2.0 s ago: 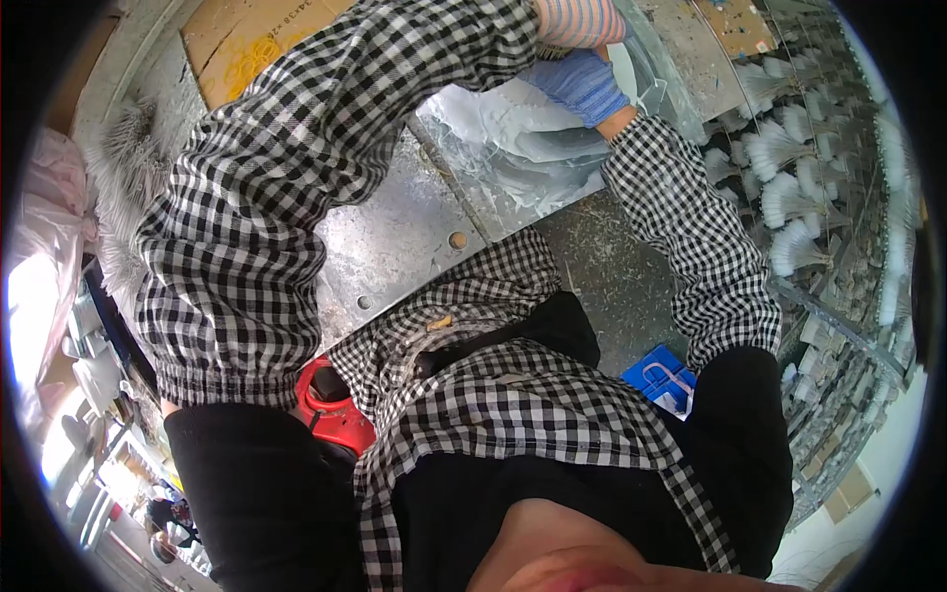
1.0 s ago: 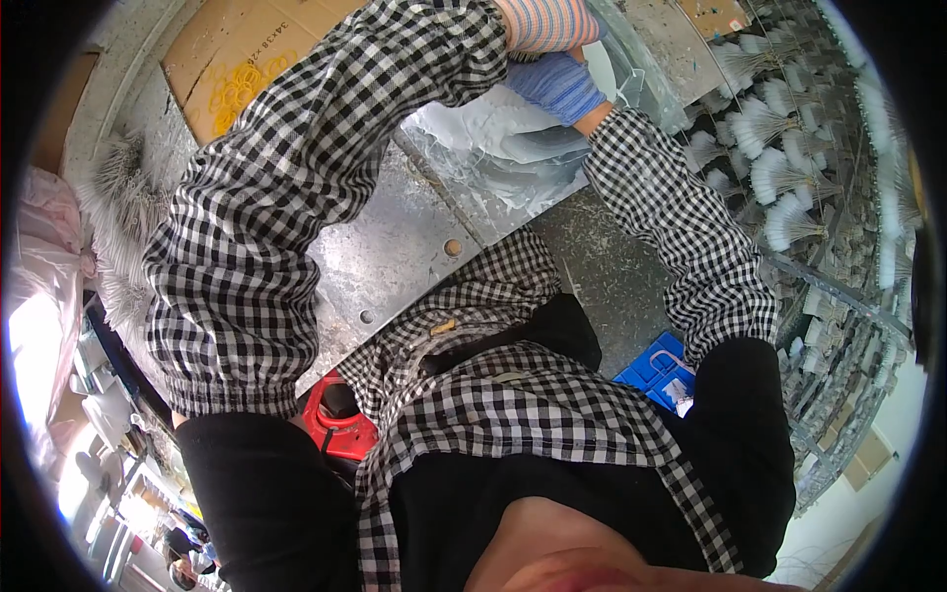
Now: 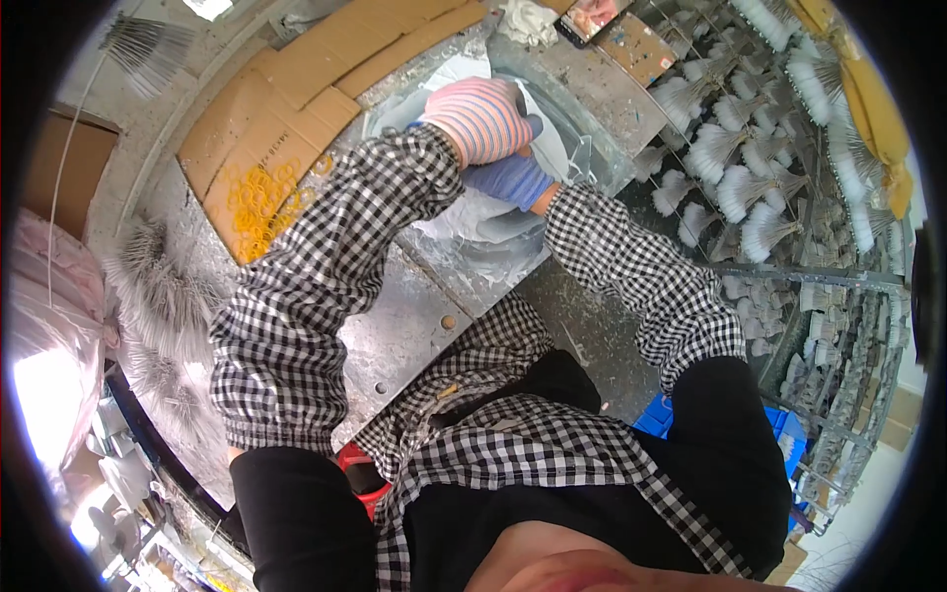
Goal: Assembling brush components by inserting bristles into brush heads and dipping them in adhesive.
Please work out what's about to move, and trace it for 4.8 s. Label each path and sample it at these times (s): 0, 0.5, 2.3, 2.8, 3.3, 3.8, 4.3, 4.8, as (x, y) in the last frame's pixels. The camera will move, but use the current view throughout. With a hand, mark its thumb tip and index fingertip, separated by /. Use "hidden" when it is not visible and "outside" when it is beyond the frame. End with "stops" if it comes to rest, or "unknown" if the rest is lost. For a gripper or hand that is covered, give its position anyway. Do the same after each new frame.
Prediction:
rubber-banded bundle of grey bristles: hidden (485, 142) (456, 340) (480, 337) (479, 332) (459, 303) (380, 322) (371, 304)
left hand: (530, 128)/(505, 110) (449, 193)/(460, 190) (493, 373)/(480, 339) (510, 373)/(499, 335) (511, 376)/(485, 328) (482, 353)/(434, 310) (354, 292)/(371, 268) (378, 302)/(372, 252)
right hand: (443, 167)/(447, 141) (438, 172)/(447, 137) (465, 402)/(452, 311) (482, 395)/(470, 316) (482, 388)/(474, 310) (469, 348)/(458, 280) (474, 384)/(461, 360) (398, 324)/(390, 269)

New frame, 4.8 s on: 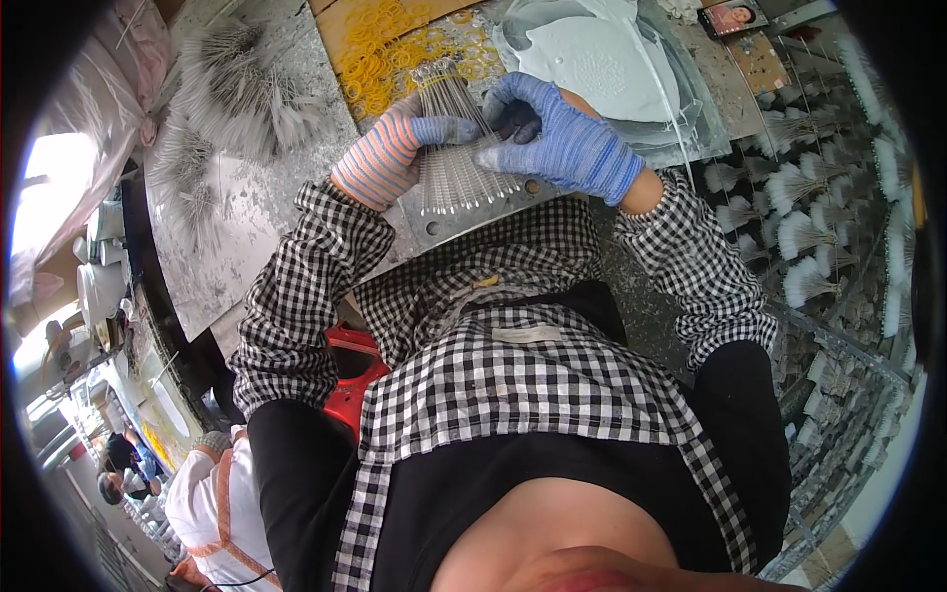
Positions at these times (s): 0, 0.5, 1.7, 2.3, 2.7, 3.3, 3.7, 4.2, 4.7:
rubber-banded bundle of grey bristles: (456, 141) (471, 114) (602, 64) (596, 69) (507, 50) (486, 168) (497, 184) (490, 161) (491, 156)
left hand: (464, 142)/(475, 98) (481, 108)/(486, 73) (591, 71)/(619, 40) (583, 71)/(611, 41) (481, 15)/(497, 11) (470, 170)/(498, 154) (439, 155)/(493, 141) (489, 127)/(498, 121) (507, 150)/(508, 120)
right hand: (483, 163)/(492, 114) (521, 150)/(514, 129) (572, 79)/(589, 67) (578, 81)/(587, 70) (651, 101)/(655, 88) (605, 158)/(606, 143) (605, 157)/(601, 141) (517, 147)/(522, 115) (525, 169)/(523, 124)

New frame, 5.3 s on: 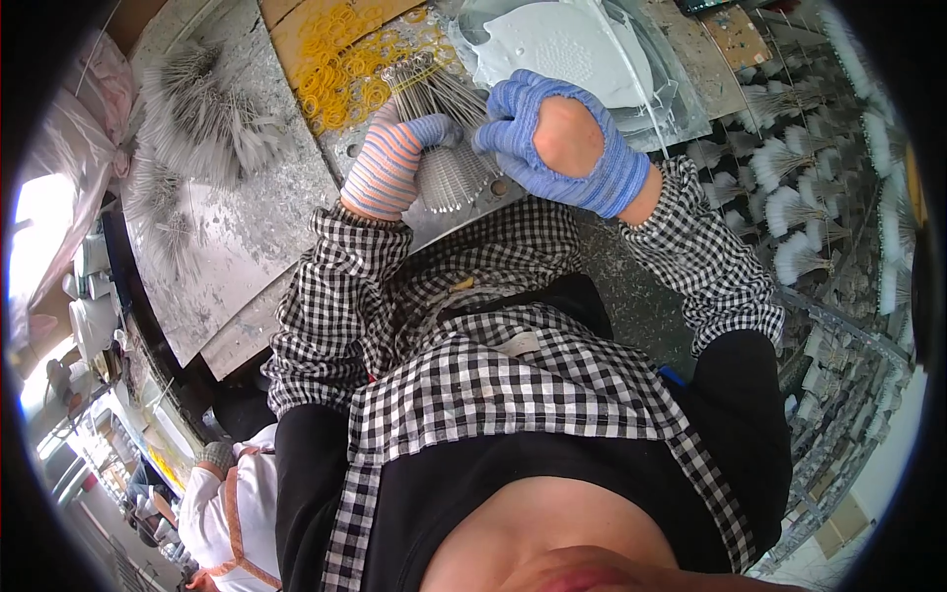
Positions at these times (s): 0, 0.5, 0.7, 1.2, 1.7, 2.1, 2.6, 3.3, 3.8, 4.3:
rubber-banded bundle of grey bristles: (442, 136) (445, 80) (454, 69) (480, 39) (510, 31) (529, 27) (583, 47) (576, 44) (584, 58) (589, 65)
left hand: (452, 131)/(456, 110) (465, 84)/(468, 62) (479, 65)/(481, 42) (504, 46)/(503, 6) (549, 17)/outside (580, 15)/outside (572, 56)/(604, 25) (575, 52)/(588, 14) (572, 62)/(603, 32) (577, 71)/(610, 41)
right hand: (506, 151)/(489, 140) (491, 112)/(493, 92) (501, 100)/(500, 76) (525, 86)/(530, 61) (531, 76)/(534, 50) (548, 65)/(556, 27) (549, 63)/(564, 44) (554, 70)/(569, 56) (563, 62)/(577, 54) (565, 70)/(581, 59)

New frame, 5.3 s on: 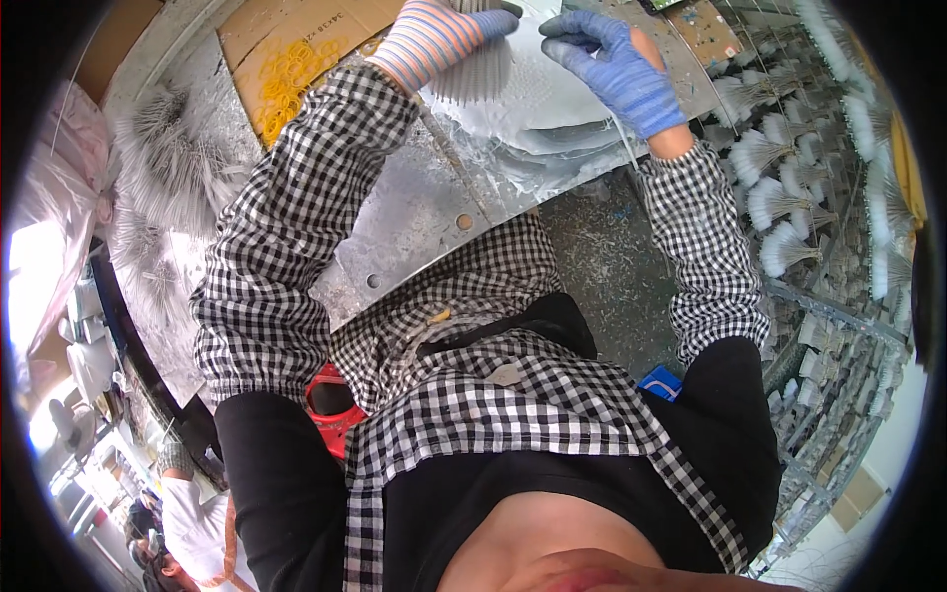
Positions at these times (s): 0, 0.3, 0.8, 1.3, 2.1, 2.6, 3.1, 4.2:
rubber-banded bundle of grey bristles: (476, 52) (470, 57) (542, 52) (552, 73) (472, 128) (418, 227) (441, 257) (514, 259)
left hand: (520, 21)/outside (512, 7)/outside (539, 67)/(543, 24) (537, 80)/(558, 45) (480, 234)/(521, 219) (418, 254)/(423, 210) (451, 267)/(478, 227) (537, 302)/(531, 247)
right hand: (543, 52)/(546, 32) (502, 77)/(511, 55) (514, 87)/(528, 63) (514, 93)/(537, 72) (503, 145)/(448, 143) (420, 240)/(410, 196) (451, 259)/(438, 215) (493, 313)/(501, 256)

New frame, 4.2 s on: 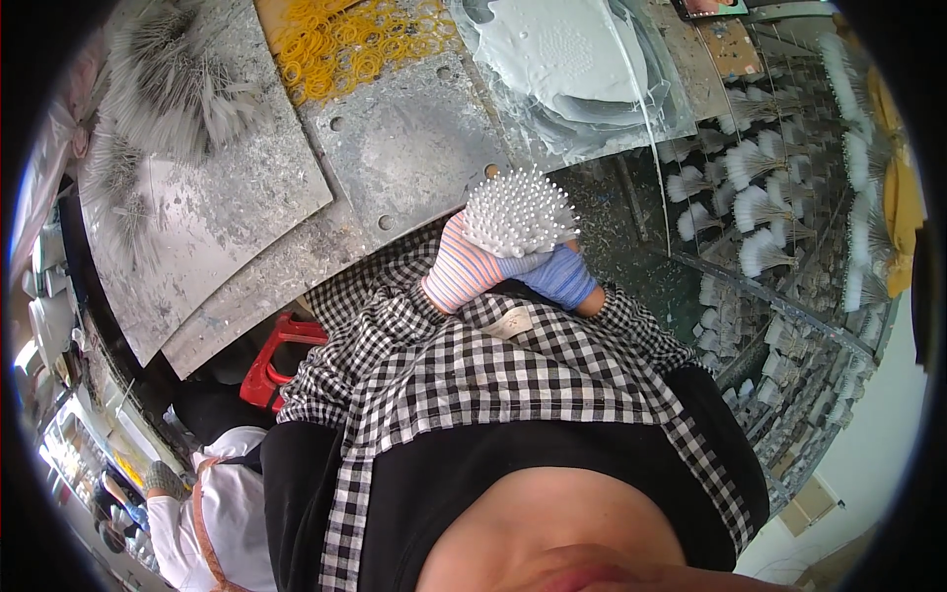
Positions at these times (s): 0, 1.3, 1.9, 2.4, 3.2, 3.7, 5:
rubber-banded bundle of grey bristles: (519, 216) (153, 185) hidden hidden hidden hidden hidden
left hand: (546, 259)/(543, 204) (173, 152)/(155, 127) unknown
right hand: (488, 270)/(500, 213) (121, 85)/(129, 43) unknown

